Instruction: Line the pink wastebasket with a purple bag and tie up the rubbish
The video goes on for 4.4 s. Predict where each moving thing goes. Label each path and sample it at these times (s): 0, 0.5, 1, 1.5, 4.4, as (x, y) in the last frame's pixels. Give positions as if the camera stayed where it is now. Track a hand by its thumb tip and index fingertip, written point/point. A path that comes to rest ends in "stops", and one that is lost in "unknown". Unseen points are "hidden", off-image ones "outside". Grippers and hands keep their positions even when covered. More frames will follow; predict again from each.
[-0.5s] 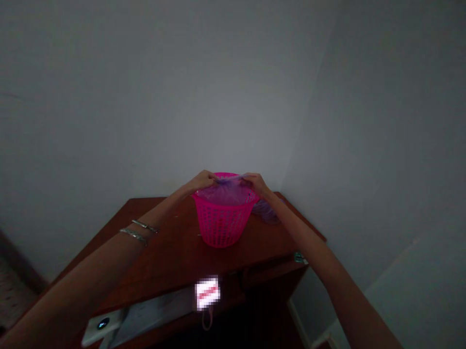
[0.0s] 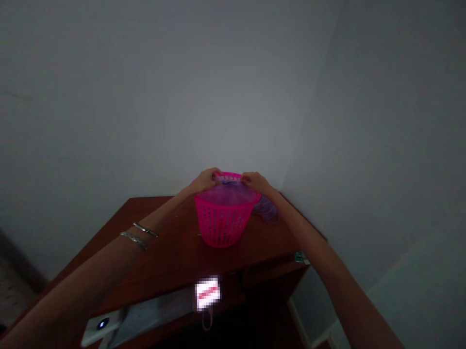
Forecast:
translucent purple bin liner bag: (228, 192) (226, 190) (226, 185) (227, 201) (219, 217)
left hand: (219, 182)/(221, 178) (210, 179)/(213, 178) (212, 176)/(221, 164) (216, 225)/(218, 227) (181, 232)/(184, 225)
right hand: (242, 181)/(239, 182) (239, 179)/(237, 181) (245, 190)/(245, 182) (252, 215)/(255, 218) (256, 232)/(258, 224)

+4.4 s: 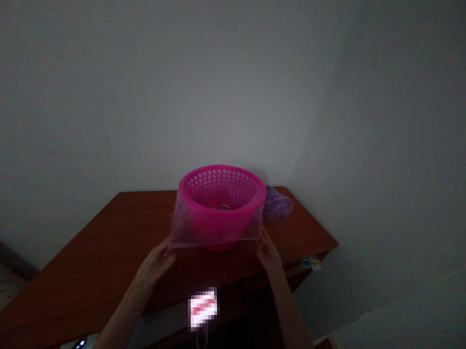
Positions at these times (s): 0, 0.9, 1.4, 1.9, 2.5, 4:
translucent purple bin liner bag: (218, 219) (216, 218) (217, 220) (218, 222) (214, 217) (218, 187)
left hand: (174, 236)/(177, 227) (176, 226)/(180, 217) unknown

